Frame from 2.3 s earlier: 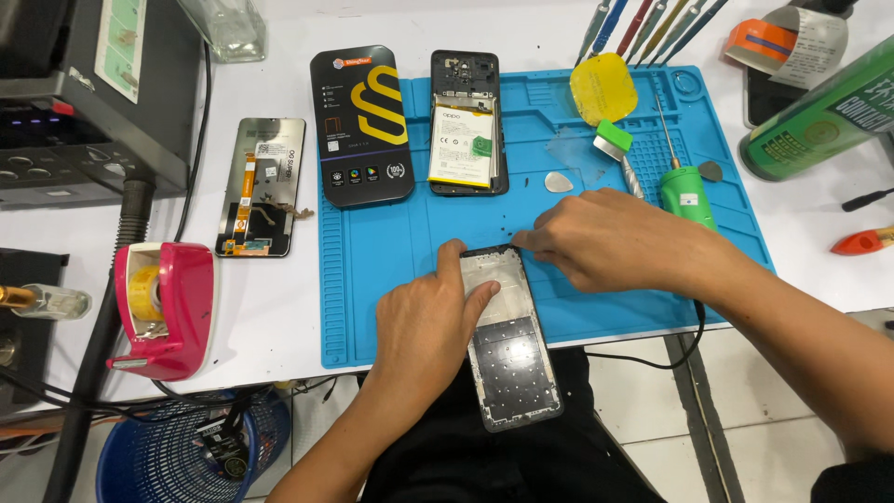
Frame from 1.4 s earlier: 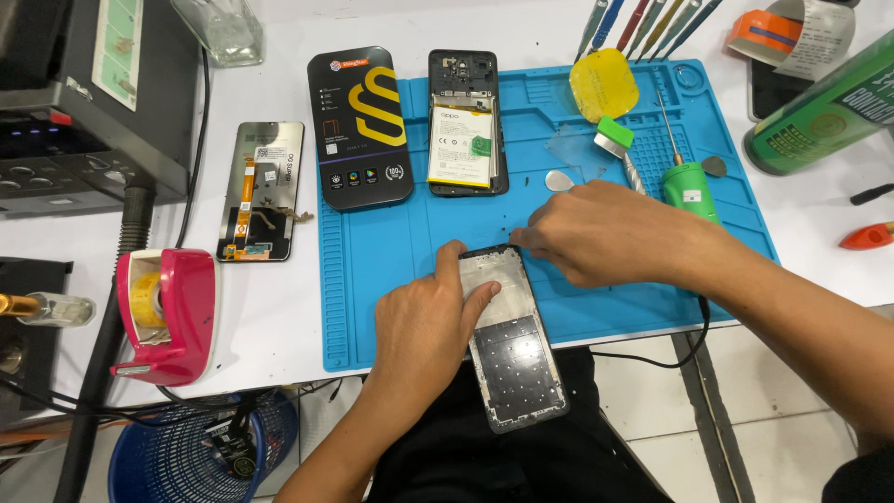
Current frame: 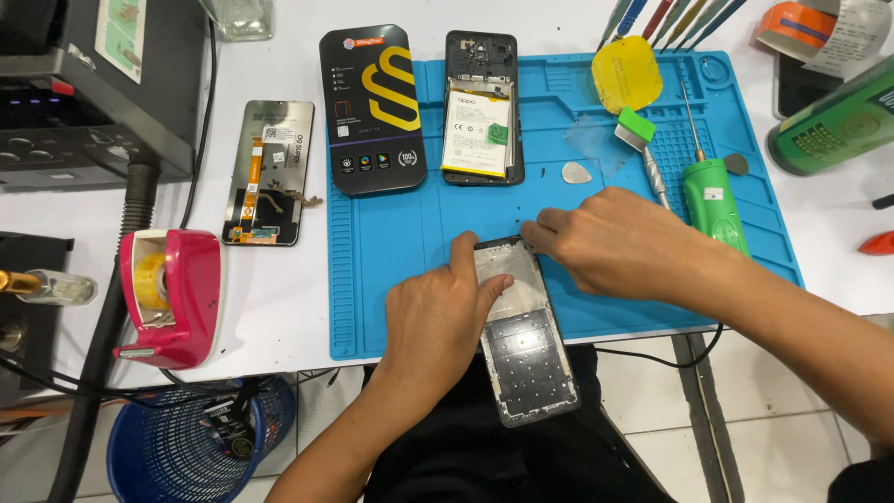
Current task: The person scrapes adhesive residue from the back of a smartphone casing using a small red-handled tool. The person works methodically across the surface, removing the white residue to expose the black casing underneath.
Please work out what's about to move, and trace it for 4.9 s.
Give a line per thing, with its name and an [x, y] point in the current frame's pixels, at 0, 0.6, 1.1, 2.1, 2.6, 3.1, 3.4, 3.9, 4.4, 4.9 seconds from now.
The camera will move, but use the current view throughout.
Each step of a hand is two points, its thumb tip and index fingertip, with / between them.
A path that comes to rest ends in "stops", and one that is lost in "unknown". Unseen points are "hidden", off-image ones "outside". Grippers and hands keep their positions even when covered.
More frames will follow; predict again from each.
small red-handled screwdriver: hidden [531, 226] [518, 245] [601, 211] [590, 233] hidden hidden hidden hidden hidden
left hand: [509, 281]/[469, 247] [511, 277]/[477, 237] [511, 277]/[475, 239] [512, 271]/[474, 237] [512, 273]/[478, 212] [511, 287]/[482, 242] [510, 291]/[468, 233] [508, 290]/[470, 240] stops
right hand: [563, 238]/[554, 246] [526, 234]/[512, 223] [531, 227]/[533, 230] [564, 223]/[580, 246] [571, 261]/[565, 222] [577, 254]/[536, 225] [568, 251]/[537, 225] [586, 254]/[540, 227] [586, 253]/[537, 226] [588, 256]/[553, 244]

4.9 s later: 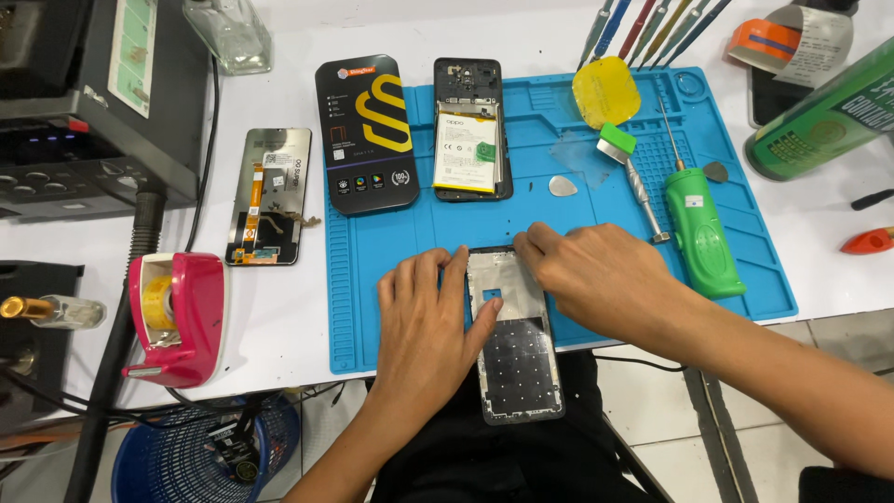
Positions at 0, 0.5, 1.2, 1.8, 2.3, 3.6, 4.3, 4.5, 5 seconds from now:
small red-handled screwdriver: hidden hidden hidden hidden hidden [498, 250] [534, 232] hidden hidden
right hand: [574, 265]/[541, 254] [575, 263]/[554, 256] [553, 264]/[543, 265] [559, 259]/[550, 258] [545, 261]/[535, 262] [510, 243]/[519, 245] [544, 245]/[527, 223] [562, 267]/[531, 242] [564, 267]/[536, 239]

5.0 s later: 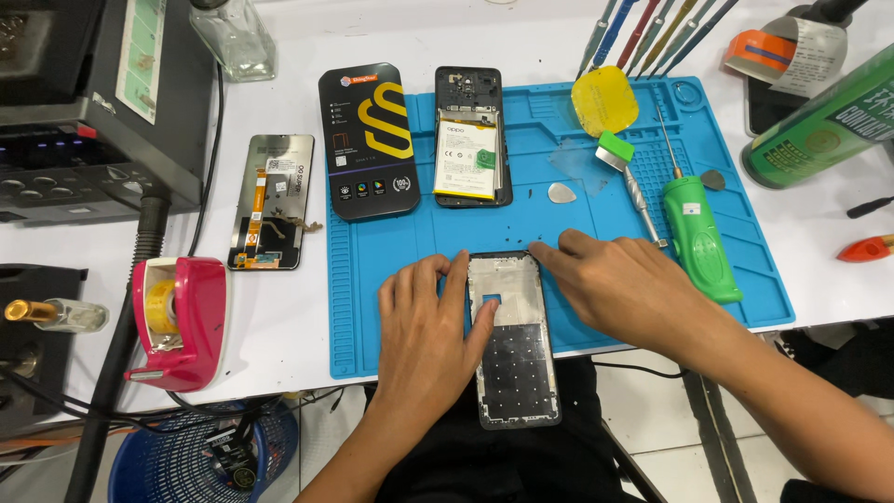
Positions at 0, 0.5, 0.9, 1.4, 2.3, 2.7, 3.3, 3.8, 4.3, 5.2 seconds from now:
right hand: [562, 273]/[535, 245] [571, 280]/[537, 245] [567, 284]/[535, 245] [567, 283]/[534, 245] [568, 279]/[536, 249] [563, 280]/[534, 246] [566, 280]/[534, 246] [566, 278]/[534, 249] [559, 277]/[532, 250] [528, 239]/[550, 234]

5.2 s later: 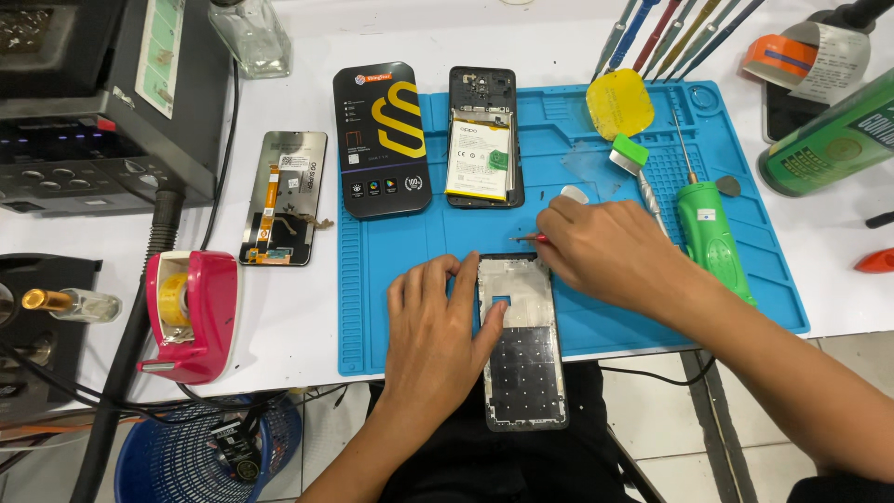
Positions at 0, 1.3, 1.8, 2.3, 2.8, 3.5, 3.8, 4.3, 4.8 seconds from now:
right hand: [541, 242]/[563, 237] [581, 270]/[547, 263] [552, 268]/[535, 268] [562, 264]/[529, 257] [544, 267]/[526, 266] [554, 270]/[528, 266] [542, 270]/[515, 266] [550, 262]/[531, 264] [548, 267]/[525, 263]

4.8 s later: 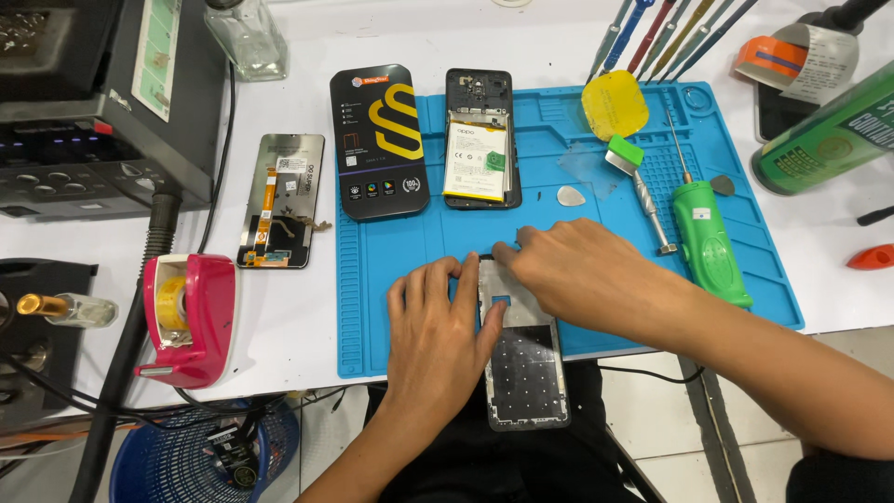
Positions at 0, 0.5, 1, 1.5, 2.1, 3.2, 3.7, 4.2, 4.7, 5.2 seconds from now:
small red-handled screwdriver: hidden hidden hidden hidden [525, 241] [505, 250] [483, 263] [485, 264] [500, 254] [495, 245]
left hand: [501, 300]/[474, 257] [500, 302]/[474, 256] [502, 301]/[476, 258] [502, 303]/[475, 257] [501, 302]/[470, 255] [497, 302]/[465, 280] [497, 303]/[466, 263] stops
right hand: [545, 267]/[522, 263] [525, 274]/[511, 266] [552, 271]/[524, 264] [531, 269]/[515, 264] [515, 263]/[510, 240] [492, 246]/[495, 260] [487, 260]/[493, 251] [489, 263]/[496, 251] [497, 262]/[496, 249] [479, 255]/[468, 251]

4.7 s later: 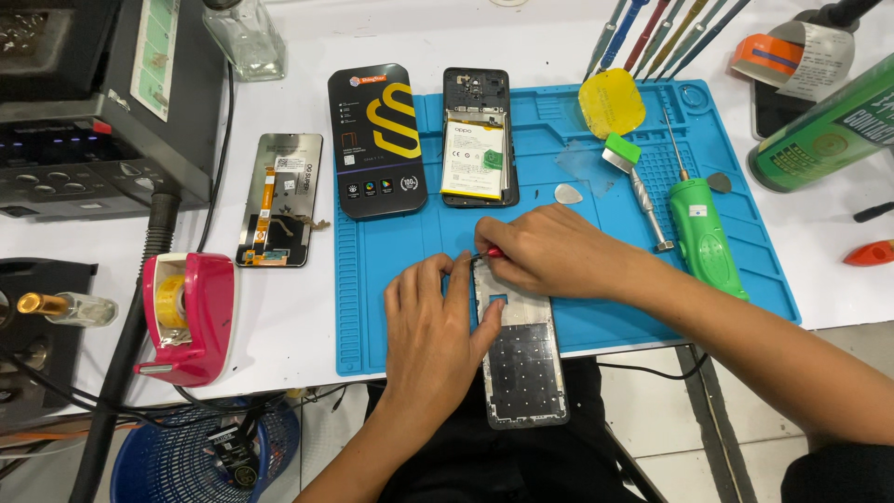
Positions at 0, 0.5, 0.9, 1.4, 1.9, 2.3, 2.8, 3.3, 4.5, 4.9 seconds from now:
small red-handled screwdriver: [497, 251] [493, 242] [475, 265] [477, 245] [490, 239] [494, 244] [480, 265] [507, 246] [551, 214] [563, 220]
right hand: [495, 259]/[494, 247] [477, 252]/[466, 249] [484, 250]/[478, 251] [480, 250]/[478, 251] [484, 246]/[479, 246] [488, 245]/[468, 248] [480, 254]/[475, 255] [482, 252]/[476, 253] [529, 225]/[540, 228] [530, 228]/[584, 239]

